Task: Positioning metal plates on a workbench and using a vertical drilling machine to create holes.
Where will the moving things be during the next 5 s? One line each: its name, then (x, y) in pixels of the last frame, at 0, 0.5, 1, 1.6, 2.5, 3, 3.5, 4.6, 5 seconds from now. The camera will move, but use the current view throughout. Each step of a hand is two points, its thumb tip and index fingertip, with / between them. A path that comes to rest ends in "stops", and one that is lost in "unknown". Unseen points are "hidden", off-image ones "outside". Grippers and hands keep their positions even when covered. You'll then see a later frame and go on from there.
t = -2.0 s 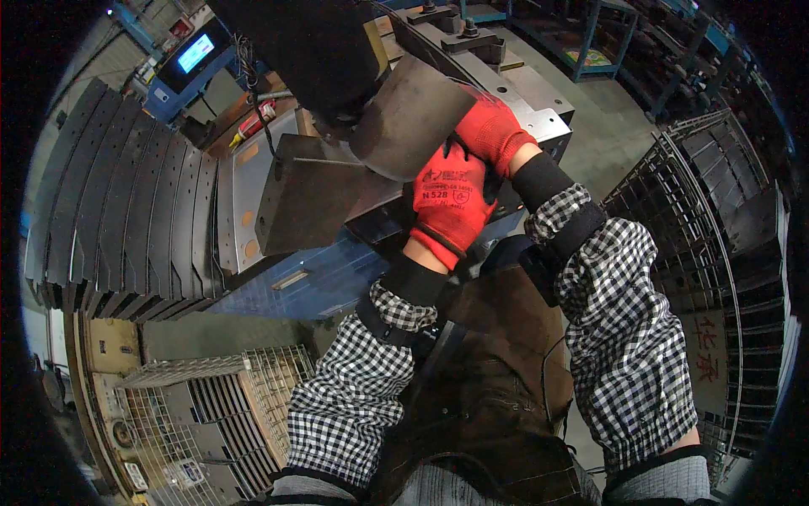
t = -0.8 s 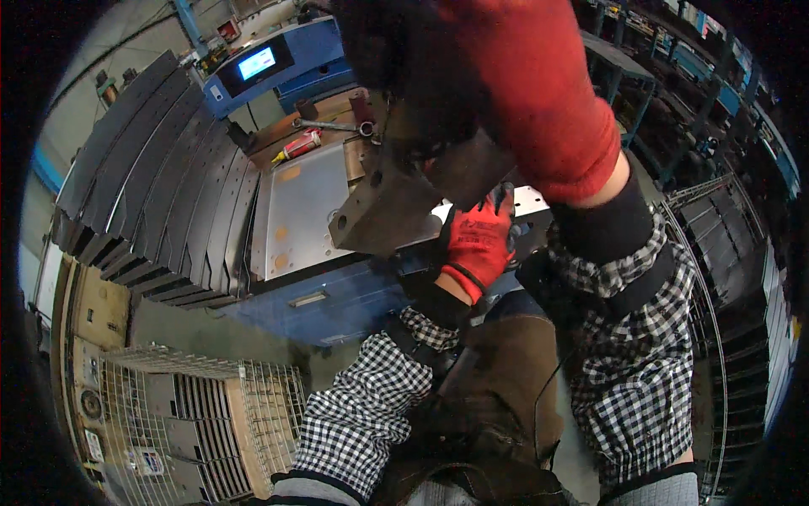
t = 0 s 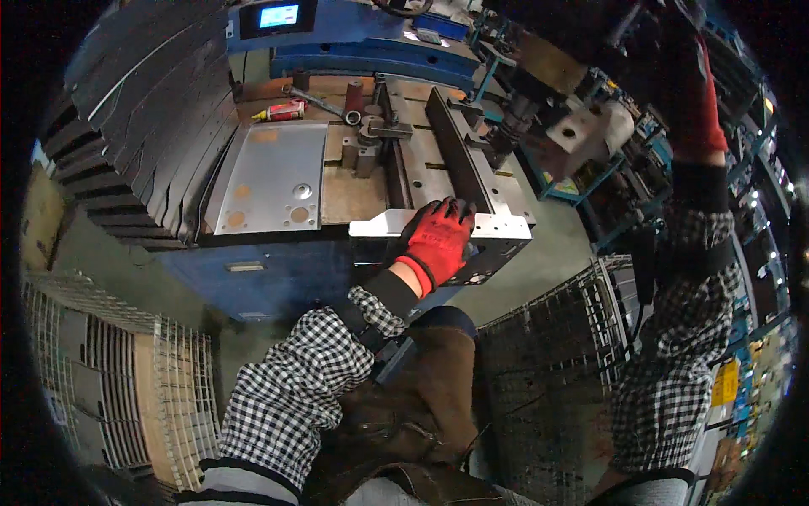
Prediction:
black drill head with brass collar and handle: (569, 44) (557, 96) (545, 114) (551, 115) (553, 118) (551, 131) (557, 149) stops
left hand: (461, 251)/(469, 207) (458, 260)/(466, 211) (462, 263)/(470, 210) (462, 261)/(470, 210) (462, 260)/(471, 211) (460, 259)/(471, 214) (457, 260)/(471, 219) stops
right hand: (666, 20)/outside (683, 99)/(666, 70) (662, 109)/(658, 77) (674, 113)/(660, 85) (675, 113)/(662, 87) (670, 135)/(675, 106) (656, 159)/(684, 133) (670, 165)/(688, 133) (673, 171)/(693, 140)

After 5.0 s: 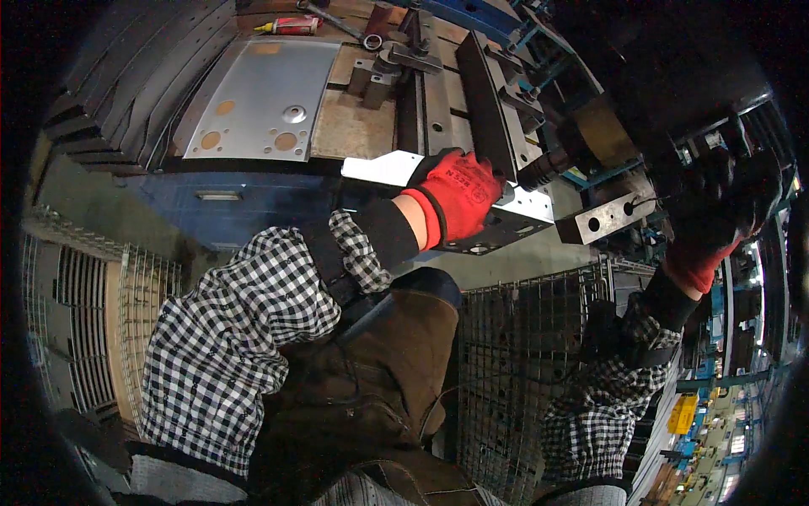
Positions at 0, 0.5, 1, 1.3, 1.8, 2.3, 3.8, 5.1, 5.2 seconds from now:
black drill head with brass collar and handle: (628, 108) (629, 111) (632, 115) (632, 115) (632, 115) (632, 115) (631, 110) (665, 80) (677, 72)
right hand: (730, 180)/(749, 160) (715, 187)/(730, 169) (540, 177)/(547, 170) (549, 193)/(544, 183) (546, 190)/(543, 179) (541, 188)/(540, 178) (756, 193)/(734, 143) (763, 186)/(751, 143) (756, 190)/(747, 149)

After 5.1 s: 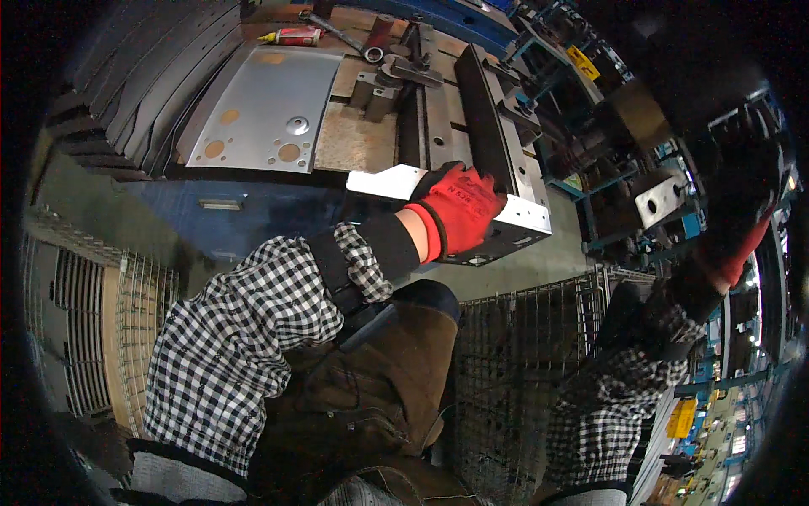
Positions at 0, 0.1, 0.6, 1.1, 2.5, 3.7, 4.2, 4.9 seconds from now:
flanged steel plate with holes: (447, 215) (445, 215) (495, 230) (429, 227) (448, 144) (465, 156) (484, 145) (481, 143)
black drill head with brass collar and handle: (660, 89) (671, 80) (641, 71) (641, 71) (641, 71) (641, 71) (641, 71) (680, 78)
left hand: (473, 237)/(493, 198) (473, 235)/(492, 195) (465, 233)/(494, 191) (376, 206)/(373, 131) (349, 101)/(361, 101) (377, 86)/(388, 89) (499, 215)/(544, 143) (501, 213)/(528, 147)
right hand: (756, 191)/(745, 148) (750, 196)/(741, 155) (557, 248)/(556, 233) (489, 264)/(496, 255) (524, 158)/(520, 154) (542, 157)/(538, 152) (541, 167)/(539, 156) (775, 172)/(769, 137)

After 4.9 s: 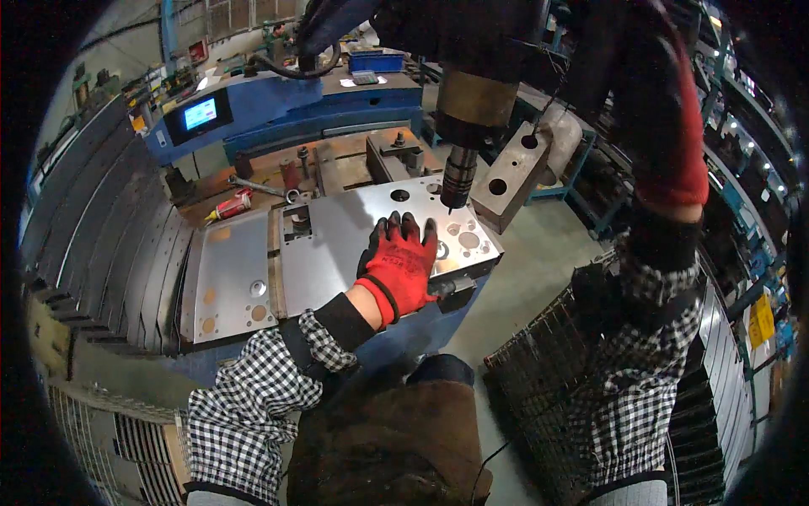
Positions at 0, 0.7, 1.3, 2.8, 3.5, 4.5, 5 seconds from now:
black drill head with brass collar and handle: (487, 63) (505, 61) (502, 83) (492, 93) stops
right hand: (665, 48)/(634, 11) (611, 35)/(589, 13) (584, 64)/(571, 46) (576, 67)/(568, 46) (583, 64)/(558, 45) (593, 68)/(572, 48) (612, 67)/(592, 35)

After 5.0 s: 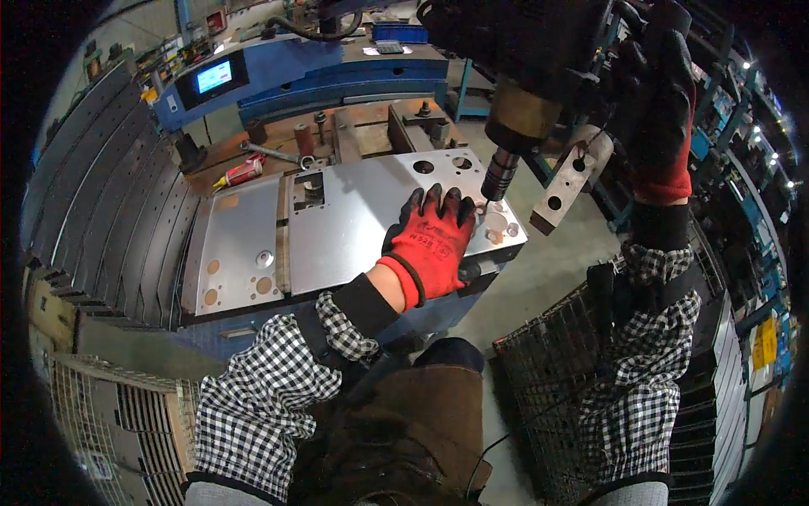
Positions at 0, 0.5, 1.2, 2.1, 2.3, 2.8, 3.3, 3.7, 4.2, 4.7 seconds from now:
right hand: (670, 66)/(650, 29) (668, 68)/(647, 31) (664, 69)/(641, 31) (542, 240)/(548, 215) (514, 259)/(522, 240) (517, 256)/(520, 240) (518, 255)/(514, 240) (517, 255)/(513, 240) (514, 253)/(508, 240) (608, 209)/(597, 180)

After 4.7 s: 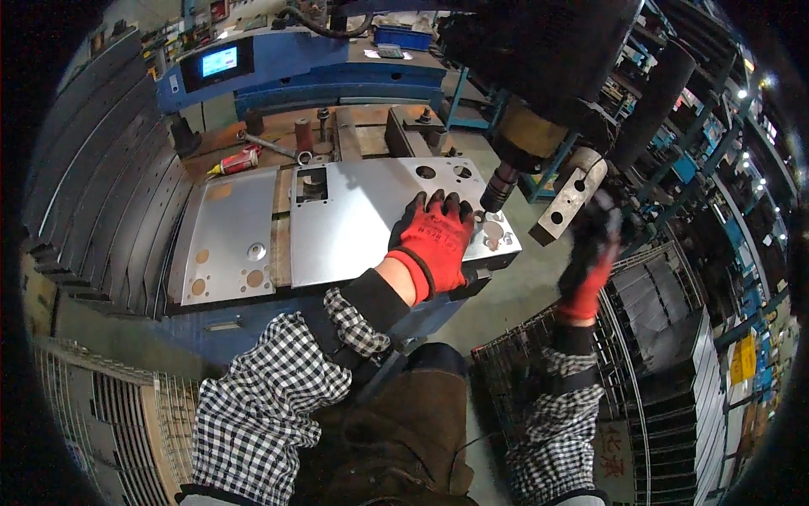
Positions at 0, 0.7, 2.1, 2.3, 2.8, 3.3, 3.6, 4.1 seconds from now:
black drill head with brass collar and handle: (547, 97) (544, 99) (549, 99) (546, 90) (564, 85) (581, 102) (581, 109) (579, 125)
left hand: (465, 276)/(462, 208) (432, 269)/(457, 207) (436, 277)/(459, 208) stops
right hand: (602, 226)/(592, 198) (664, 111)/(649, 69) (642, 99)/(631, 71) (646, 82)/(629, 60) (653, 78)/(642, 49) (710, 110)/(678, 76) (688, 111)/(672, 79) (671, 130)/(666, 95)

